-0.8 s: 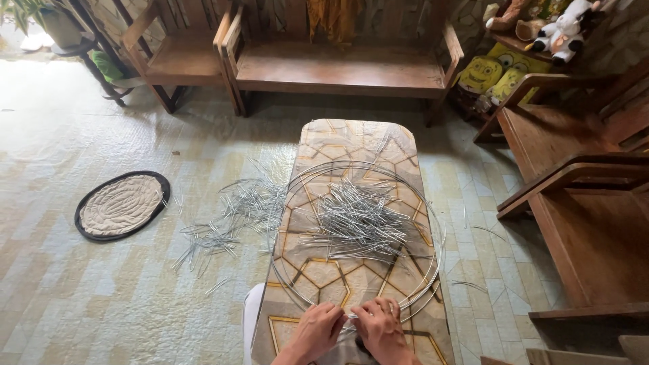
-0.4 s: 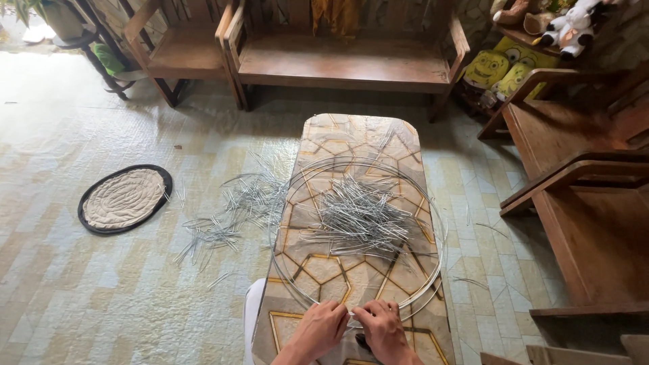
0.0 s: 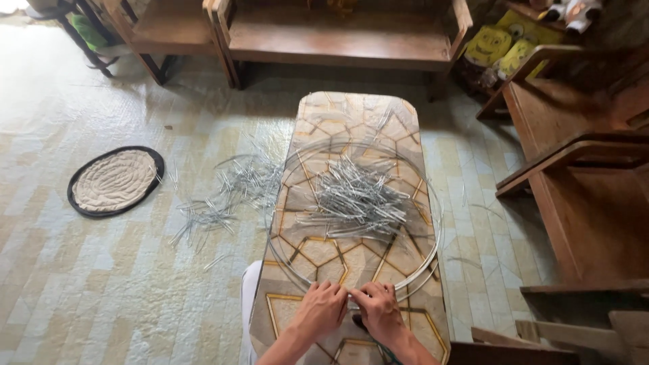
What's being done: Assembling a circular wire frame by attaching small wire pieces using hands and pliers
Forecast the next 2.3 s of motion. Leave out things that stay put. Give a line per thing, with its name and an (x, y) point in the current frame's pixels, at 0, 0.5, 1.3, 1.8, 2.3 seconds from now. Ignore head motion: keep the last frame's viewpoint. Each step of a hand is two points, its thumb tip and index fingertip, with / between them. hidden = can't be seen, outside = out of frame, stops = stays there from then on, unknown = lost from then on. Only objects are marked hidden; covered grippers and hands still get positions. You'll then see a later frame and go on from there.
green-handled pliers: (362, 324) (362, 324) (387, 324) (391, 318) (388, 317)
left hand: (349, 301)/(342, 301) (346, 303)/(343, 304) (340, 290)/(341, 290) stops
right hand: (363, 301)/(349, 292) (363, 297)/(355, 293) (391, 338)/(391, 340) (388, 321)/(389, 324) (389, 320)/(387, 324)

